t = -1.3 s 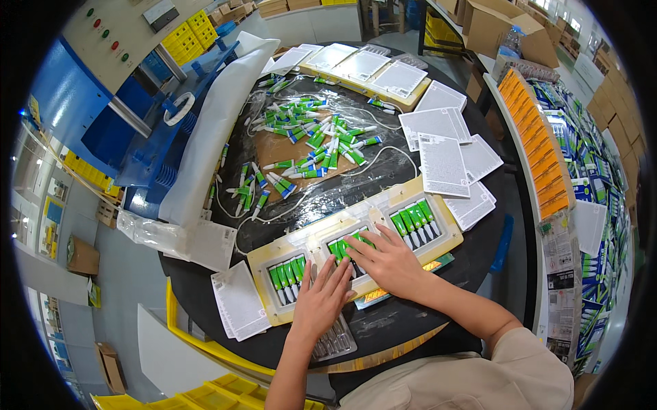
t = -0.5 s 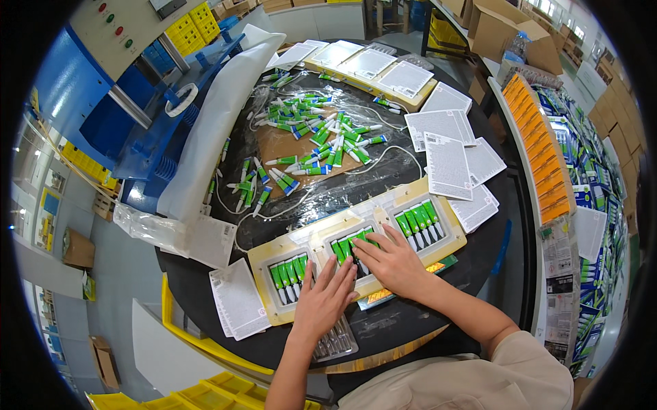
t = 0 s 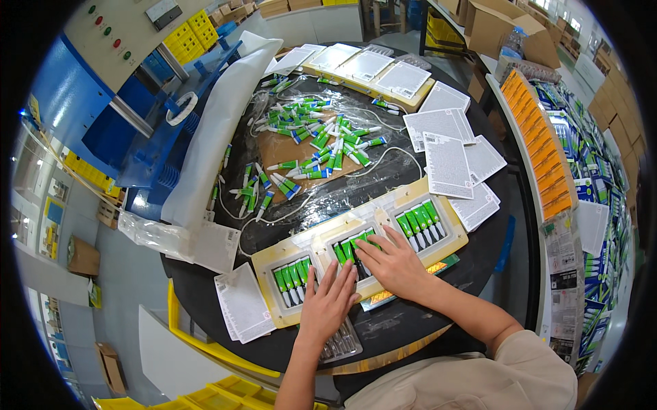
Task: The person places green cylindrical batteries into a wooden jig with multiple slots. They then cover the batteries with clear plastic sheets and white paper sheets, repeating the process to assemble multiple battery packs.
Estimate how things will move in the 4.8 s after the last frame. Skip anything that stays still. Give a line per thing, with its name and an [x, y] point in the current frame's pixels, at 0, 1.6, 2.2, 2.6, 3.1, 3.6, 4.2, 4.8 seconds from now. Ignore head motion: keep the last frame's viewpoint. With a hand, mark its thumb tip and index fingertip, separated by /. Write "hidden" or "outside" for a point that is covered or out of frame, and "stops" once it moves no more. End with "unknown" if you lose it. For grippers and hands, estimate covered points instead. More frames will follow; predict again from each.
white printed backing card: [448, 165] [448, 166] [447, 184] [456, 149] [455, 163] stops
left hand: [356, 295]/[353, 269] [367, 294]/[359, 258] [250, 330]/[225, 308] [407, 268]/[414, 247] [411, 270]/[409, 248] [408, 272]/[408, 246] [400, 254]/[411, 234] [399, 251]/[408, 239]
right hand: [370, 266]/[361, 251] [461, 201]/[452, 175] [474, 214]/[468, 191] [471, 180]/[465, 160] [419, 234]/[413, 216] [420, 236]/[417, 220] [417, 238]/[420, 222] [417, 244]/[420, 229]

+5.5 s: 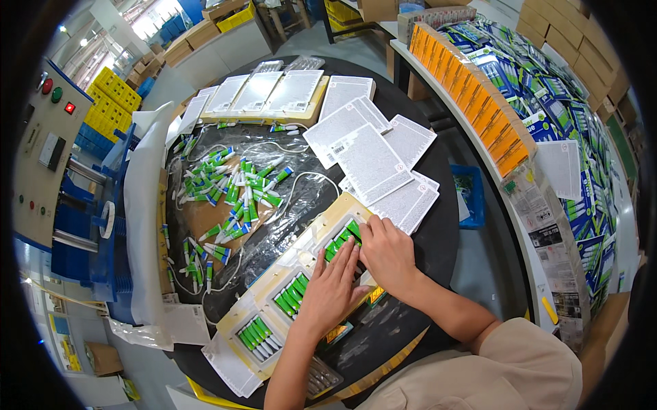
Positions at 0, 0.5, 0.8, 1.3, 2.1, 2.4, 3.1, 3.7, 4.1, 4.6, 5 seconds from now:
white printed backing card: [372, 164] [372, 164] [372, 164] [372, 164] [369, 165] [354, 258] stops
white printed backing card: [404, 205] [404, 205] [404, 205] [404, 205] [404, 205] [404, 205] [388, 193] [306, 303] stops
white printed backing card: [231, 364] [231, 364] [231, 364] [231, 364] [231, 356] [235, 360] [216, 372] [266, 341] [265, 338] [259, 343] [259, 343]
left hand: [368, 289]/[354, 248] [377, 287]/[362, 244] [372, 289]/[355, 246] [368, 293]/[344, 250] [255, 379]/[235, 369] [269, 386]/[241, 370] [230, 399]/[219, 395] [302, 367]/[299, 355] [313, 361]/[294, 346] [365, 325]/[341, 299] [343, 326]/[321, 305]
right hand: [365, 244]/[366, 231] [377, 246]/[374, 234] [369, 245]/[366, 230] [361, 263]/[348, 239] [416, 187]/[397, 169] [392, 276]/[377, 263] [425, 211]/[413, 197] [342, 326]/[324, 313] [351, 334]/[321, 317] [353, 273]/[331, 252] [334, 277]/[317, 249]

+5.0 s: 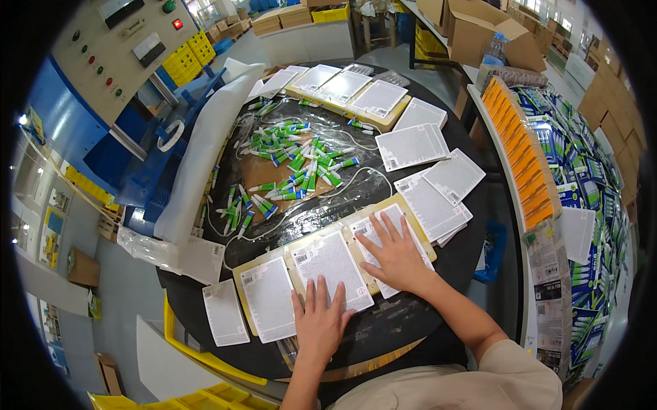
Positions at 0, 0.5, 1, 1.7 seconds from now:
left hand: [350, 311]/[340, 285] [326, 304]/[307, 275] [306, 324]/[293, 307] [263, 377]/[267, 371]
right hand: [361, 264]/[357, 234] [476, 194]/[472, 176] [438, 210]/[430, 186] [481, 175]/[475, 178]

